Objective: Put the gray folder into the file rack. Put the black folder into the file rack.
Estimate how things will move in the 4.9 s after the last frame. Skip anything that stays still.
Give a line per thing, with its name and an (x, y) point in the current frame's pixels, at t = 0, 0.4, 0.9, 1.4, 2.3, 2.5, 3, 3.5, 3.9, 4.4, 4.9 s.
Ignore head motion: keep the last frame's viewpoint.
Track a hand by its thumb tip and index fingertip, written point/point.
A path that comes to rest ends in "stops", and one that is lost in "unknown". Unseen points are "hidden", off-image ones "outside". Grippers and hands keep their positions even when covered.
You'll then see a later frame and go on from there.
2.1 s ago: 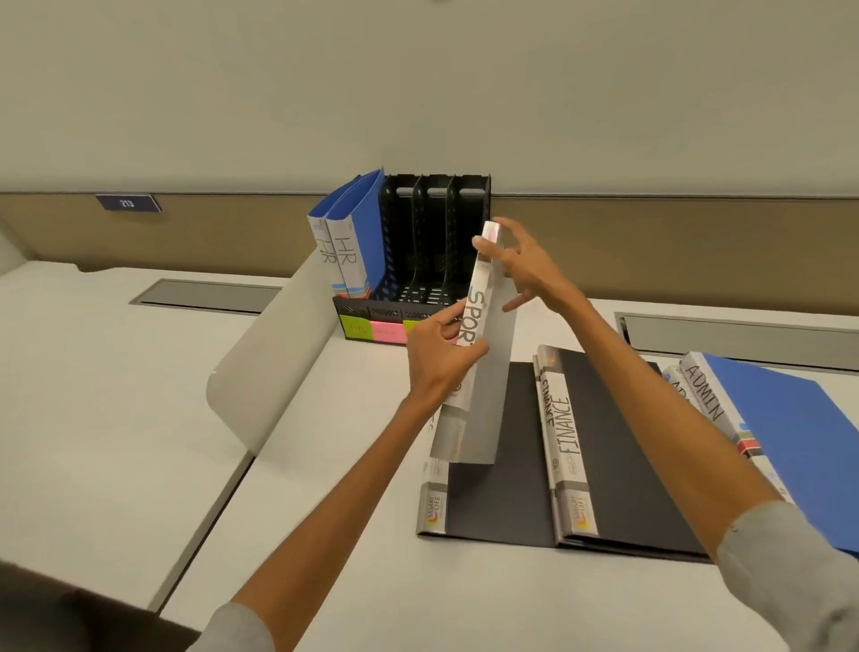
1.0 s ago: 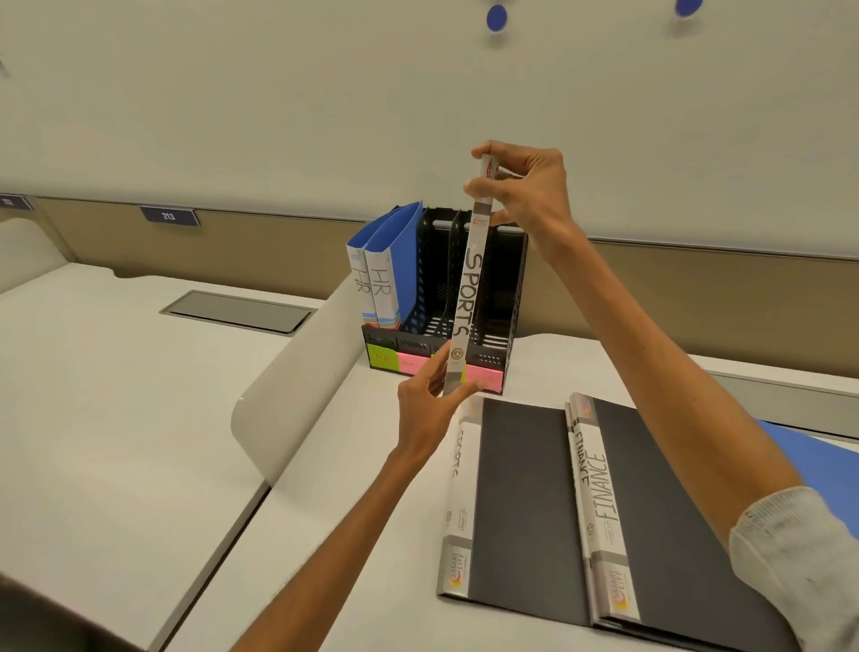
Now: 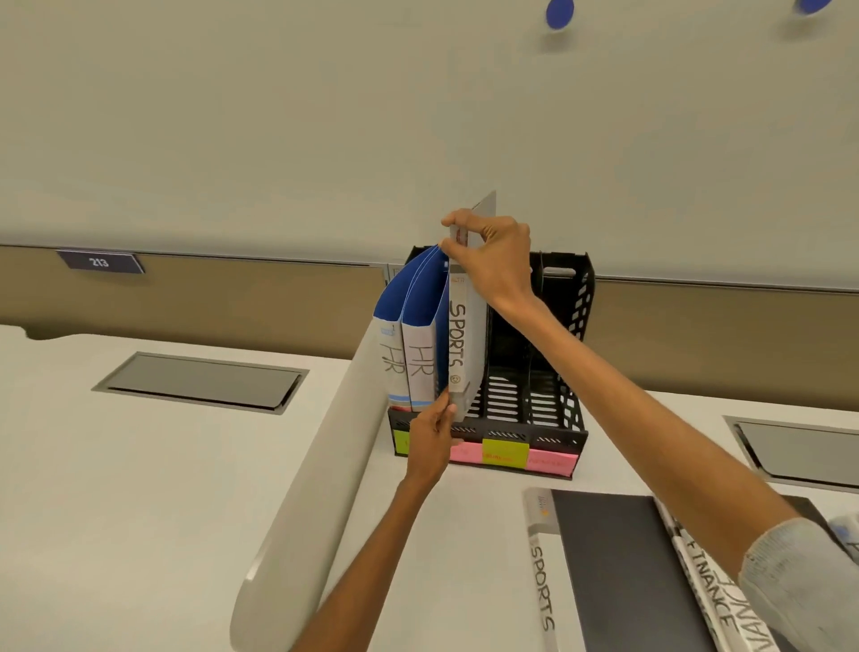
gray SPORTS folder: (466, 320) (464, 326) (464, 327) (455, 348) stops
black SPORTS folder: (617, 578) (617, 578) (617, 578) (617, 578) (617, 578) (617, 578) (617, 578) (620, 628) (636, 603) (613, 520) (588, 466)
left hand: (452, 406)/(446, 387) (443, 405)/(437, 400) (443, 405)/(434, 414) (447, 409)/(431, 422) (471, 457)/(441, 451) (491, 484)/(457, 477) (573, 585)/(512, 567) (592, 613)/(546, 587) (619, 583)/(577, 539) (657, 525)/(616, 456) (634, 514)/(618, 439)
right hand: (445, 238)/(445, 223) (442, 240)/(451, 226) (448, 250)/(458, 236) (433, 279)/(439, 266) (480, 346)/(478, 318) (527, 392)/(520, 383) (623, 560)/(623, 542) (622, 617)/(627, 575) (641, 547)/(643, 530) (644, 387)/(650, 349) (625, 346)/(627, 318)

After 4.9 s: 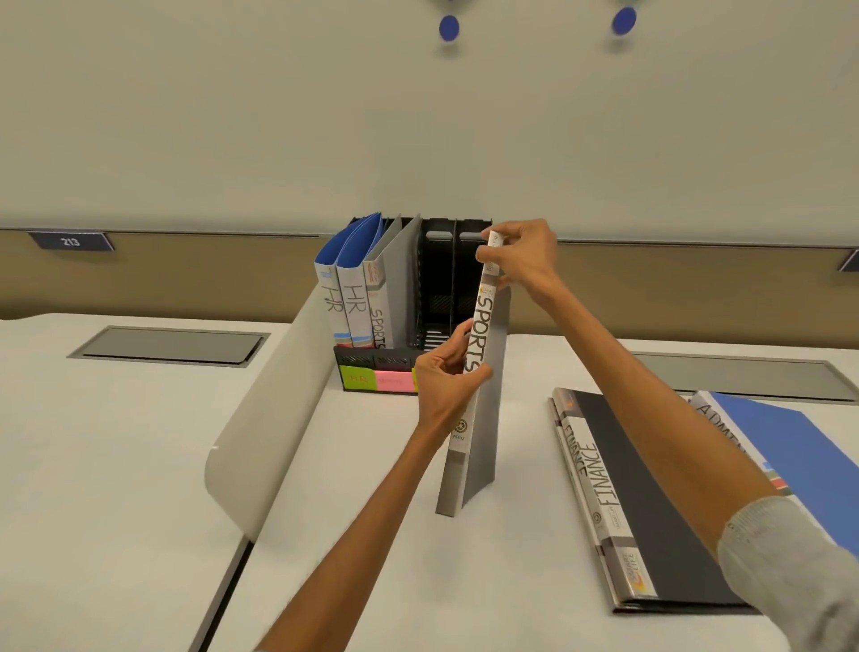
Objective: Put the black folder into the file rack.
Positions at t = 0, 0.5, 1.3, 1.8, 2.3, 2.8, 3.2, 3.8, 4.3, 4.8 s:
black SPORTS folder: (482, 370) (458, 325) (404, 262) (406, 254) (409, 263) (401, 256) (402, 258) (395, 283) stops
left hand: (485, 370)/(472, 319) (461, 423)/(442, 375) (414, 348)/(396, 317) (403, 329)/(389, 293) (404, 350)/(394, 332) (401, 337)/(387, 339) (401, 335)/(385, 343) (392, 347)/(381, 340) (398, 368)/(383, 352) (432, 394)/(425, 390)
right hand: (478, 259)/(481, 241) (457, 214)/(460, 195) (384, 137)/(387, 118) (389, 152)/(395, 138) (390, 180)/(398, 151) (377, 189)/(384, 157) (375, 200)/(381, 171) (370, 230)/(371, 216) (382, 266)/(382, 233) (475, 336)/(477, 324)

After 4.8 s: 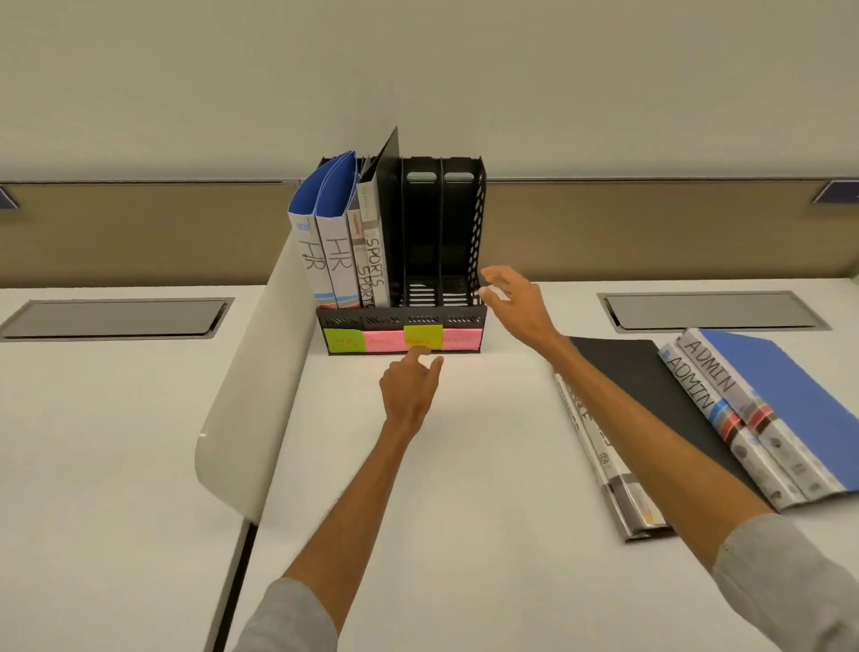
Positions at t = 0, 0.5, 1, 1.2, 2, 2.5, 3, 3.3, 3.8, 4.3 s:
black FINANCE folder: (651, 417) (651, 417) (652, 432) (647, 428) (655, 424) (673, 399) (695, 365) (690, 324) (604, 289) (513, 199)
left hand: (438, 355)/(428, 351) (560, 397)/(527, 392) (639, 440)/(596, 433) (643, 448)/(600, 436) (647, 441)/(606, 418) (689, 398)/(645, 371) (721, 378)/(681, 331) (710, 367)/(685, 316) (619, 342)/(602, 294) (512, 341)/(481, 303)
right hand: (484, 290)/(483, 277) (637, 372)/(637, 366) (670, 430)/(673, 417) (670, 439)/(673, 424) (665, 445)/(666, 424) (680, 400)/(677, 391) (727, 277)/(723, 264) (712, 189)/(708, 169) (607, 168)/(610, 155) (520, 35)/(517, 13)

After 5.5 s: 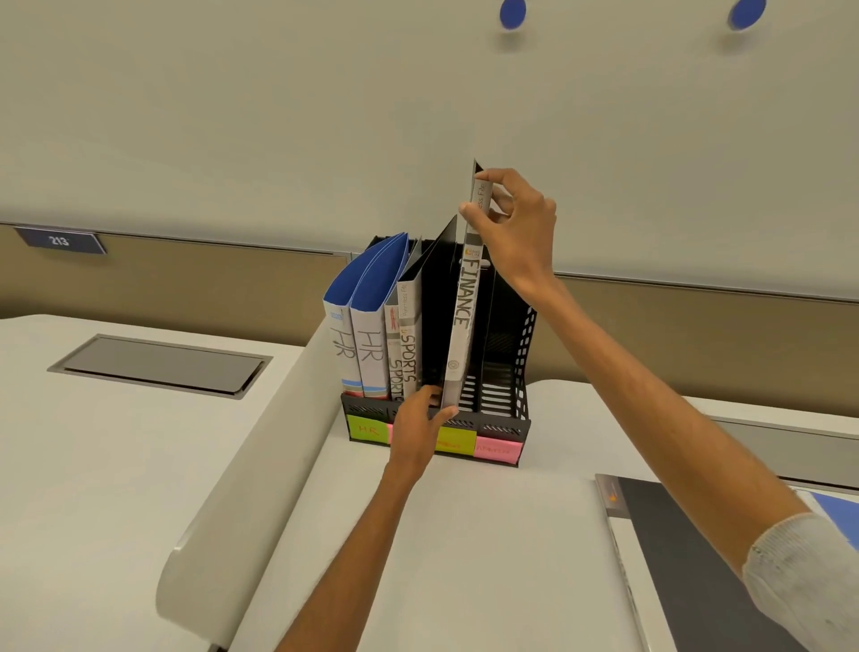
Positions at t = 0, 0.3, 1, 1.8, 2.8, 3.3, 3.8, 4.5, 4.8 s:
black FINANCE folder: (466, 296) (471, 292) (463, 318) (450, 327) stops
black FINANCE folder: (691, 571) (691, 571) (691, 571) (691, 571) (691, 571) (678, 597) (681, 566) (617, 445) (570, 415)
left hand: (458, 405)/(443, 389) (456, 399)/(435, 388) (458, 398)/(433, 384) (478, 463)/(436, 422) (661, 607)/(619, 613) outside/(641, 621) (736, 619)/(669, 577) (690, 547)/(639, 531) (638, 519)/(595, 513)
right hand: (465, 203)/(479, 178) (475, 203)/(490, 184) (463, 260)/(475, 258) (487, 349)/(496, 312) (729, 596)/(726, 576) (736, 647)/(732, 617) (748, 586)/(734, 579) (710, 334)/(717, 290) (626, 314)/(632, 266)

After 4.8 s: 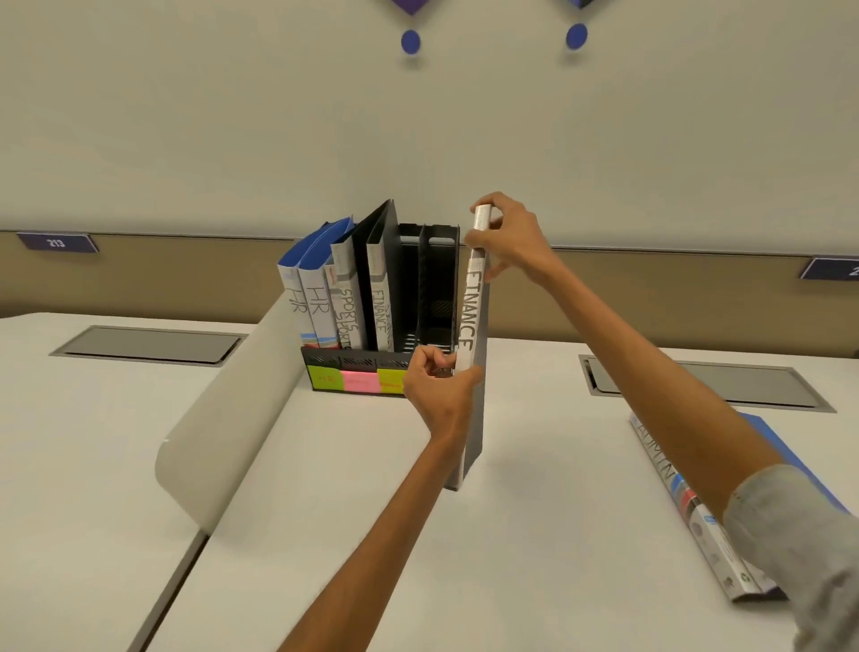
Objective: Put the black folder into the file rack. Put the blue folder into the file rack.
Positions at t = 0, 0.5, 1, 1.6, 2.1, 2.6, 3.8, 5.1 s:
black FINANCE folder: (472, 343) (407, 267) (404, 261) (399, 261) (398, 258) (398, 276) (398, 287) (398, 287)
left hand: (478, 374)/(447, 370) (417, 309)/(383, 298) (407, 325)/(385, 302) (398, 342)/(376, 329) (398, 336)/(371, 338) (403, 342)/(377, 342) (420, 381)/(395, 364) (748, 492)/(674, 465)
right hand: (468, 243)/(473, 212) (398, 168)/(398, 135) (393, 154)/(395, 124) (387, 185)/(387, 160) (380, 185)/(384, 163) (377, 220)/(380, 203) (433, 292)/(441, 277) (770, 472)/(780, 477)

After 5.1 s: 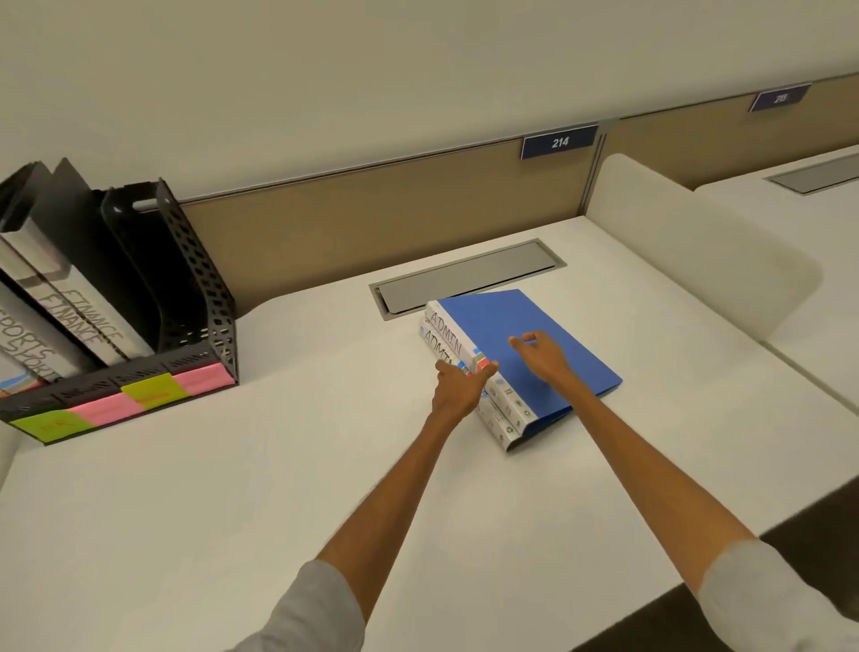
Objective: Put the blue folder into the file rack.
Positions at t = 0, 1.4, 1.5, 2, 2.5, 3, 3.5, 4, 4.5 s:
blue ADMIN folder: (521, 352) (452, 333) (435, 319) (322, 270) (155, 247) (140, 249) (167, 258) (169, 261) (172, 253)
left hand: (497, 363)/(449, 361) (438, 379)/(409, 369) (420, 370)/(393, 358) (296, 349)/(259, 334) (157, 345)/(103, 339) (148, 331)/(92, 324) (174, 323)/(124, 307) (167, 345)/(146, 328) (166, 336)/(152, 335)
right hand: (512, 338)/(525, 338) (450, 334)/(460, 340) (429, 318)/(441, 320) (238, 177)/(259, 147) outside outside outside outside outside

